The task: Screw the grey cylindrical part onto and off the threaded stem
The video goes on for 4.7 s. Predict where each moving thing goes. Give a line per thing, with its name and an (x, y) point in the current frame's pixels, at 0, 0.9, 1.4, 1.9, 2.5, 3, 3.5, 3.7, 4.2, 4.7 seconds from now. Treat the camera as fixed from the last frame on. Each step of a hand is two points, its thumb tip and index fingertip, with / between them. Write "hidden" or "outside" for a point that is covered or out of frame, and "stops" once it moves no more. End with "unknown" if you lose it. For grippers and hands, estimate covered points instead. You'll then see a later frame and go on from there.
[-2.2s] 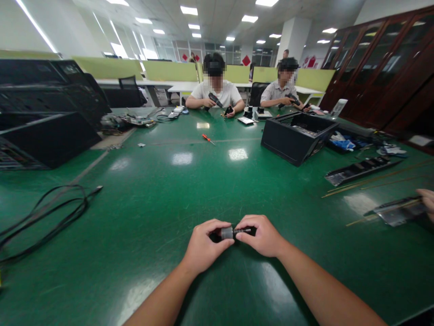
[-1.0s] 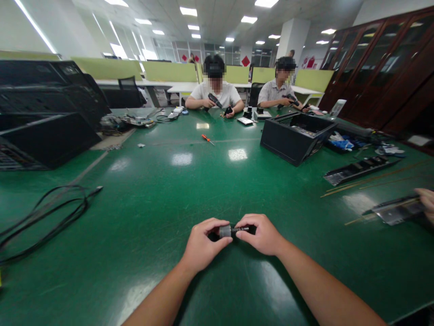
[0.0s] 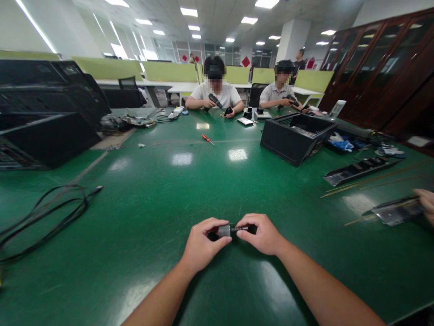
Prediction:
grey cylindrical part with black threaded stem: (225, 231) (224, 230) (223, 230) (224, 230) (224, 229) (222, 228) (221, 227) (206, 219) (145, 256) outside
small metal ring: hidden (238, 228) (238, 227) (239, 227) (241, 226) (243, 225) (258, 210) (255, 214) (251, 211) (237, 225)
left hand: (229, 237)/(230, 226) (230, 237)/(229, 225) (230, 236)/(229, 224) (229, 236)/(228, 224) (229, 235)/(228, 223) (228, 234)/(227, 222) (229, 232)/(225, 221) (212, 222)/(205, 210) unknown

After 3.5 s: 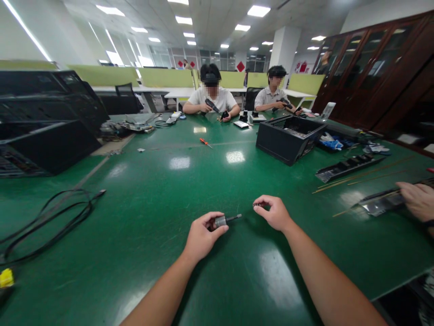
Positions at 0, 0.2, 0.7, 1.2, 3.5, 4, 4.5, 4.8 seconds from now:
grey cylindrical part with black threaded stem: (221, 221) (207, 214) (155, 246) (37, 318) hidden (224, 223) stops
small metal ring: (255, 206) (252, 210) (248, 207) (235, 221) hidden hidden hidden hidden
left hand: (228, 227)/(224, 217) (213, 217)/(206, 207) unknown
right hand: (255, 208)/(253, 208) (251, 211)/(250, 212) (247, 210)/(246, 210) (239, 225)/(234, 224) (240, 233)/(232, 230) (247, 206)/(240, 210) (240, 230)/(233, 214) (239, 233)/(233, 220)

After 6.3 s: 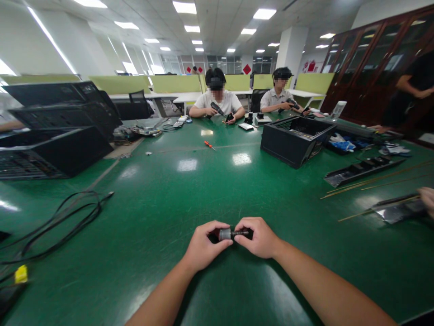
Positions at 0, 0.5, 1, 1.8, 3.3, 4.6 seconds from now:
small metal ring: (234, 234) (234, 234) (235, 233) (236, 233) (238, 230) (241, 227)
left hand: (231, 241)/(229, 229) (231, 241)/(230, 229) (231, 241)/(230, 229) (231, 241)/(229, 228) (229, 238)/(227, 226) (225, 234)/(223, 223)

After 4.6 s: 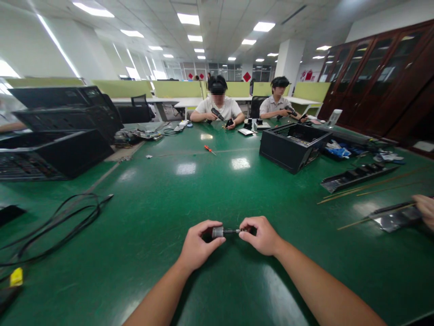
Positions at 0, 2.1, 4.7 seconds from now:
grey cylindrical part with black threaded stem: (218, 233) (45, 319) hidden
small metal ring: (239, 231) (233, 243) hidden
left hand: (224, 238)/(222, 226) (210, 264)/(213, 241) unknown
right hand: (240, 235)/(240, 235) (234, 244)/(232, 245) (231, 266)/(223, 249)

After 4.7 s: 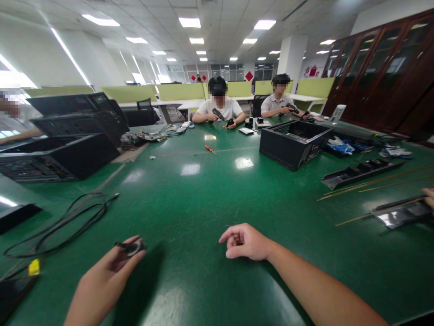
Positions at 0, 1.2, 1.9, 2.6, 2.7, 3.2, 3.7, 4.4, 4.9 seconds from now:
right hand: (226, 260)/(220, 244) (230, 243)/(224, 234) (227, 240)/(226, 238) (229, 239)/(227, 238) (229, 239)/(227, 238) (229, 239)/(228, 238) stops

